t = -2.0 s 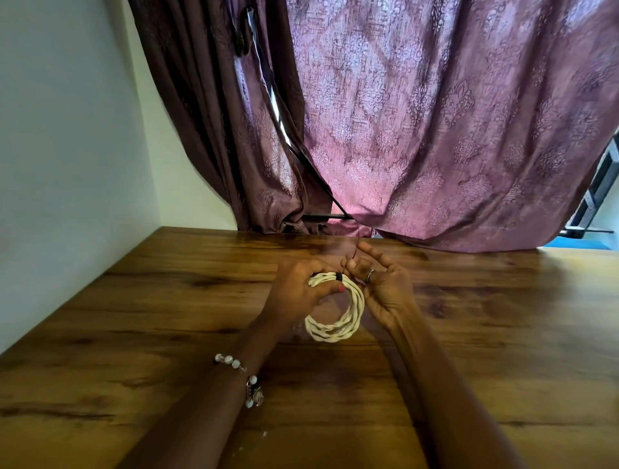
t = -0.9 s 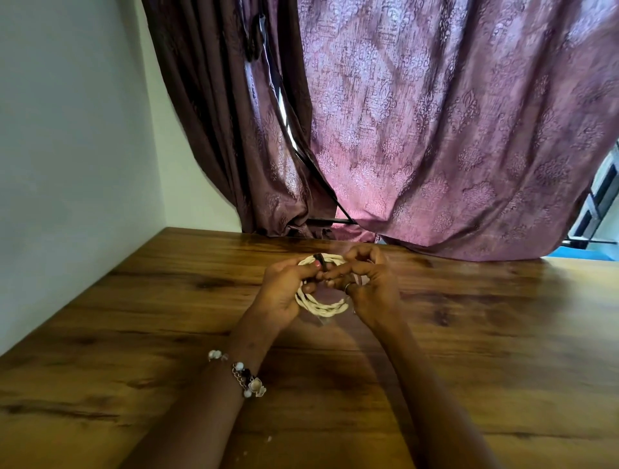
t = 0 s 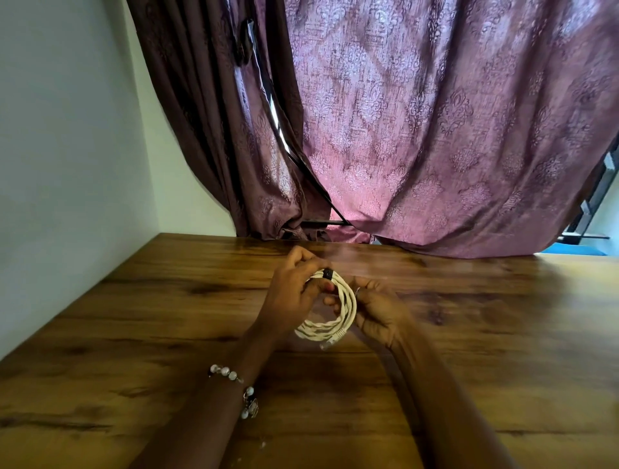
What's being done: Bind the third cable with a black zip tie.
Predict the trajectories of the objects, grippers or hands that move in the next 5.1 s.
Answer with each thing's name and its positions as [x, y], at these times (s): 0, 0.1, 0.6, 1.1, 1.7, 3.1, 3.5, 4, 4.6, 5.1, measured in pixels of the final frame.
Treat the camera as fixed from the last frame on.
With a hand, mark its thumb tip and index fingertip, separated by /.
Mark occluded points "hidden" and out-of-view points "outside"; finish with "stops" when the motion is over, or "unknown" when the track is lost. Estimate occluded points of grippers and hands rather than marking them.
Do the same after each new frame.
coiled cream twisted cable: [327, 307] [327, 307] [333, 312] [330, 317] [326, 320] stops
black zip tie: [328, 274] [328, 275] [335, 278] [331, 284] stops
left hand: [325, 273]/[330, 261] [330, 278]/[333, 261] [342, 286]/[337, 278] [335, 290]/[333, 282] [337, 296]/[338, 294] [333, 295]/[334, 285] [335, 297]/[335, 284] [335, 299]/[333, 284] [336, 291]/[334, 282] [334, 298]/[333, 285]
right hand: [338, 295]/[329, 285] [336, 281]/[336, 272] [343, 269]/[342, 261] [340, 291]/[338, 279] [344, 291]/[340, 283] [352, 286]/[345, 268] [363, 288]/[345, 266] [355, 285]/[346, 268] [356, 278]/[339, 264] [358, 283]/[338, 270]

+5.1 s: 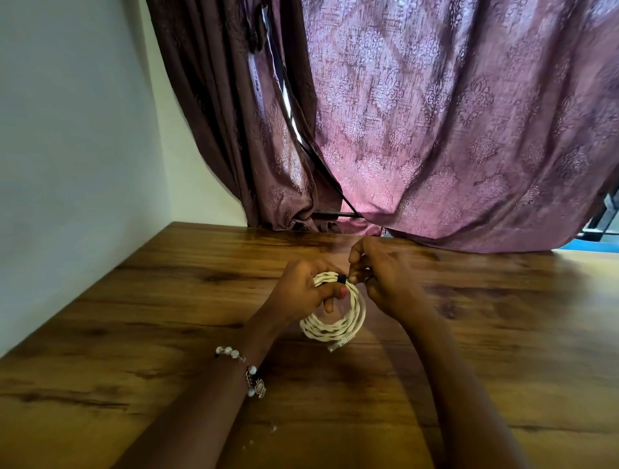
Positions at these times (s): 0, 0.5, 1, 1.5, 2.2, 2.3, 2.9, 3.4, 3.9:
black zip tie: [341, 278] [340, 274] [340, 275] [339, 276] [334, 266] [335, 268] [332, 266] [331, 265] [335, 269]
left hand: [345, 288]/[345, 276] [347, 282]/[345, 273] [347, 284]/[345, 277] [346, 287]/[346, 274] [341, 277]/[341, 274] [341, 278]/[341, 274] [339, 276]/[335, 279] [340, 274]/[339, 274] [342, 280]/[338, 278]
right hand: [370, 274]/[351, 261] [358, 272]/[358, 263] [357, 277]/[355, 261] [362, 276]/[347, 259] [364, 261]/[348, 259] [361, 262]/[348, 259] [350, 266]/[342, 263] [344, 275]/[344, 263] [343, 273]/[340, 269]

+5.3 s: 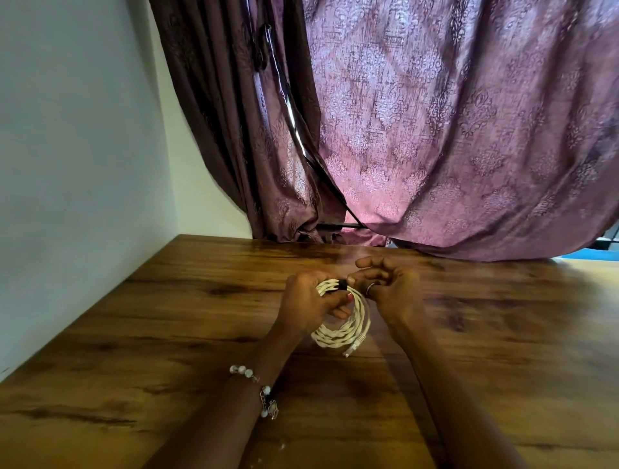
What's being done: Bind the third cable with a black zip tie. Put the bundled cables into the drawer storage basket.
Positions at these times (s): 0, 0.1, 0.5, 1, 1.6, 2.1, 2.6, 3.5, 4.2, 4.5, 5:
coiled cream twisted cable: [341, 315] [341, 314] [340, 311] [341, 315] [445, 362] outside outside outside outside stops
black zip tie: [342, 284] [341, 283] [339, 279] [340, 284] [425, 328] [555, 382] [558, 373] outside outside stops
left hand: [347, 295]/[343, 284] [348, 294]/[344, 282] [349, 290]/[340, 274] [347, 295]/[333, 283] [423, 322]/[433, 334] [571, 392]/[557, 387] [572, 384]/[551, 381] outside outside outside outside
right hand: [353, 282]/[357, 267] [350, 280]/[355, 267] [355, 280]/[353, 274] [346, 279]/[348, 283] [454, 337]/[452, 341] outside outside unknown

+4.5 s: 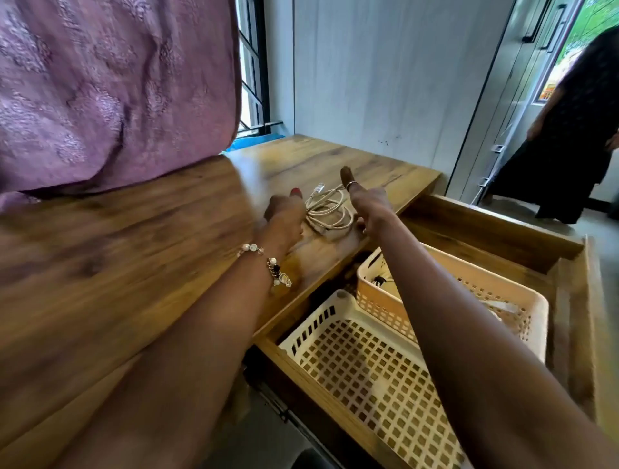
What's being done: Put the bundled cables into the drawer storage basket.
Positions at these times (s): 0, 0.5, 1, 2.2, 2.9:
looped smooth white cable: [328, 209] [333, 222] [379, 358] [360, 369] hidden
wooden drawer: [435, 334] [435, 334] [435, 334] [422, 337] [361, 268]
left hand: [298, 188]/[295, 206] [320, 218]/[309, 217] [342, 342]/[334, 334] [352, 306]/[352, 300] [273, 345]/[271, 269]
right hand: [340, 166]/[351, 198] [349, 208]/[350, 212] [409, 354]/[407, 353] [513, 334]/[540, 324] [310, 247]/[341, 257]

